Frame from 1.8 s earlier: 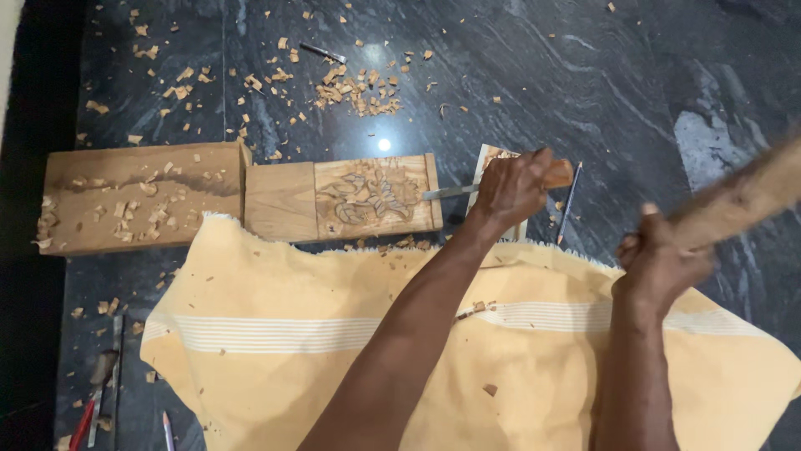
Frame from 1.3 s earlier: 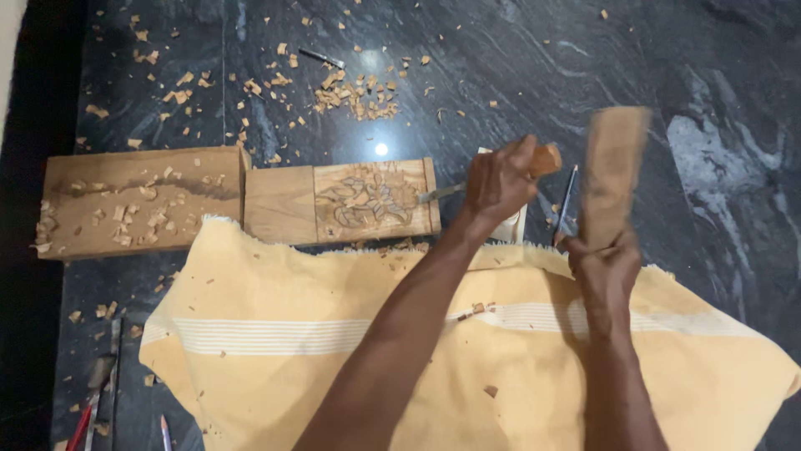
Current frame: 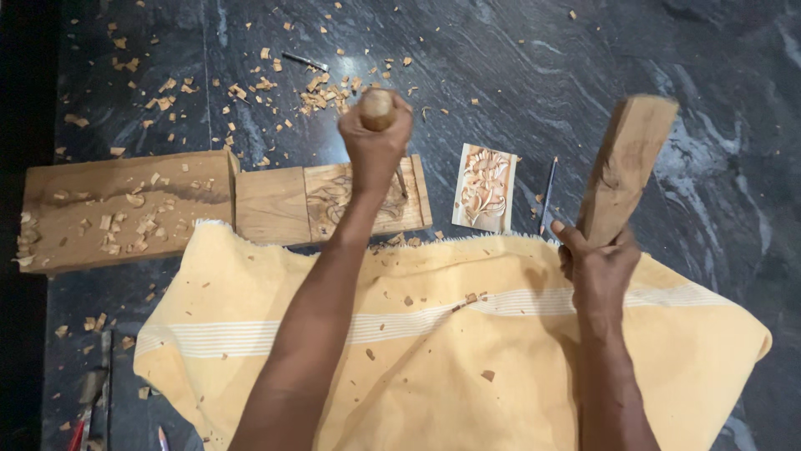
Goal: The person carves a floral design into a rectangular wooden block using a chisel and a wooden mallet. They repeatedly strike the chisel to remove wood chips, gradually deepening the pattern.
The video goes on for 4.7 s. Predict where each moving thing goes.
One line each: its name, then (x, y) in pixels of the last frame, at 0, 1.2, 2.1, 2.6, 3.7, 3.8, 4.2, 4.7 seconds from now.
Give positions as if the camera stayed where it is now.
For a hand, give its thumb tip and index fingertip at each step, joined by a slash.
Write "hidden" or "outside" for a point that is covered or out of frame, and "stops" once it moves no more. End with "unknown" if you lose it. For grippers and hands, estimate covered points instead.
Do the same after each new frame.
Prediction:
wooden-handled chisel: (386, 138) (382, 144) (413, 155) (384, 144) (382, 105) (404, 112) (498, 199) (489, 184)
wooden club mallet: (619, 182) (665, 188) (589, 67) (616, 115) (617, 210) (631, 220) (664, 237) (738, 254)
left hand: (406, 110)/(408, 106) (402, 102)/(397, 107) (442, 138)/(437, 140) (403, 118)/(404, 116) (407, 93)/(399, 75) (438, 97)/(428, 71) (544, 199)/(541, 177) (537, 180)/(524, 165)
right hand: (563, 221)/(589, 220) (577, 247)/(626, 224) (552, 110)/(590, 80) (562, 199)/(617, 177) (571, 249)/(598, 247) (583, 252)/(594, 258) (612, 262)/(620, 267) (677, 247)/(700, 247)

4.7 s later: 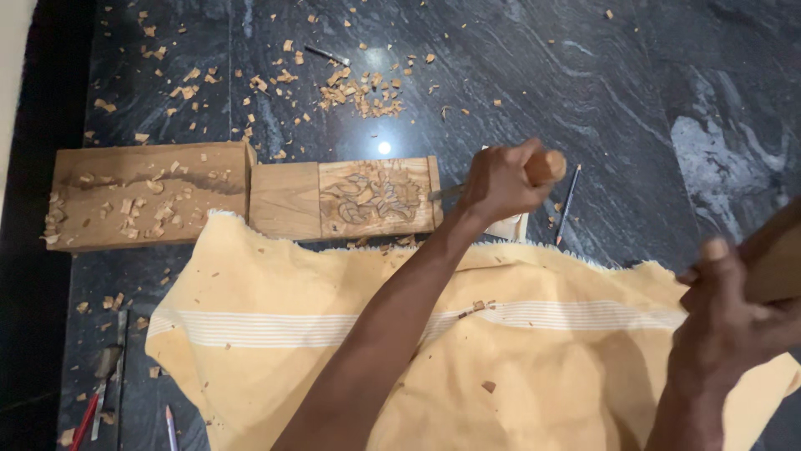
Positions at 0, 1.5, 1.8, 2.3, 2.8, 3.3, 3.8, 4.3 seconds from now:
wooden-handled chisel: (503, 179) (476, 183) (506, 199) (494, 195) (494, 193) (487, 193) (505, 214) (498, 205)
wooden club mallet: (766, 263) (669, 175) (717, 218) (729, 245) (717, 228) (589, 208) (669, 211) (763, 306)
left hand: (553, 177)/(540, 161) (524, 198)/(532, 162) (554, 214)/(555, 182) (540, 189)/(530, 179) (534, 195)/(534, 181) (527, 206)/(532, 188) (546, 235)/(549, 205) (543, 219)/(538, 197)
right hand: (699, 252)/(724, 254) (597, 221)/(628, 219) (626, 257)/(659, 258) (643, 255)/(684, 262) (601, 244)/(623, 250) (557, 259)/(578, 251) (587, 247)/(616, 249) (699, 269)/(749, 288)

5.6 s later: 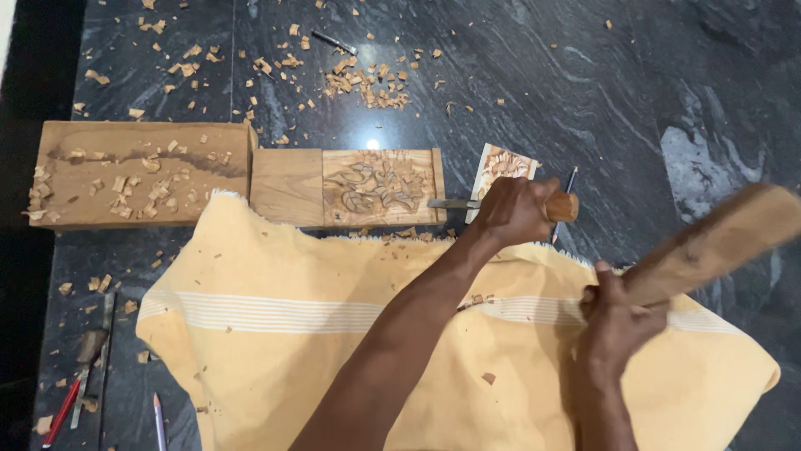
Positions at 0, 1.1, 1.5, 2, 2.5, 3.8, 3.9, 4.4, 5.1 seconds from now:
wooden-handled chisel: (506, 205) (488, 218) (498, 208) (486, 218) (493, 222) (295, 102) (308, 102) (407, 140) (401, 133)
wooden club mallet: (698, 251) (606, 271) (661, 281) (592, 261) (671, 280) (475, 204) (479, 223) (526, 241) (623, 228)
left hand: (539, 215)/(545, 201) (519, 243)/(540, 226) (541, 230)/(540, 209) (519, 240)/(526, 230) (528, 241)/(529, 238) (329, 57)/(306, 33) (338, 58)/(319, 36) (438, 111)/(435, 112) (426, 93)/(421, 84)
right hand: (586, 272)/(603, 278) (527, 300)/(552, 300) (577, 304)/(606, 309) (530, 294)/(554, 297) (576, 307)/(605, 313) (470, 253)/(489, 207) (474, 271)/(491, 226) (504, 289)/(529, 251) (561, 274)/(580, 268)

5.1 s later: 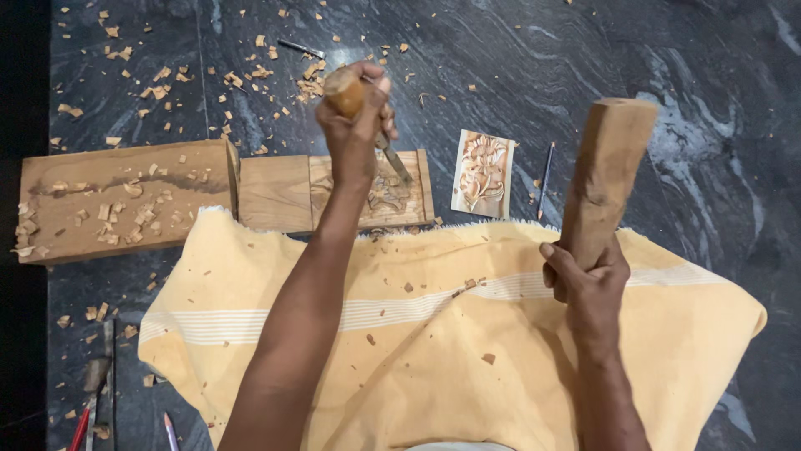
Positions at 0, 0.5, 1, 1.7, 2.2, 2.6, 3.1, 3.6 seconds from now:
wooden-handled chisel: (368, 125) (388, 130) (392, 132) (427, 145) (404, 137) (408, 94) (384, 139) (406, 137)
wooden club mallet: (599, 194) (571, 204) (566, 200) (517, 24) (435, 100) (622, 113) (637, 168) (714, 116)
left hand: (387, 82)/(381, 74) (413, 86)/(409, 92) (424, 98)/(419, 102) (453, 134)/(454, 129) (432, 135)/(433, 130) (438, 80)/(429, 60) (403, 103)/(397, 104) (438, 119)/(427, 127)
right hand: (544, 247)/(563, 239) (535, 261)/(554, 243) (531, 253)/(551, 236) (525, 86)/(561, 40) (514, 104)/(521, 92) (558, 190)/(609, 158) (562, 220)/(603, 198) (589, 170)/(654, 149)

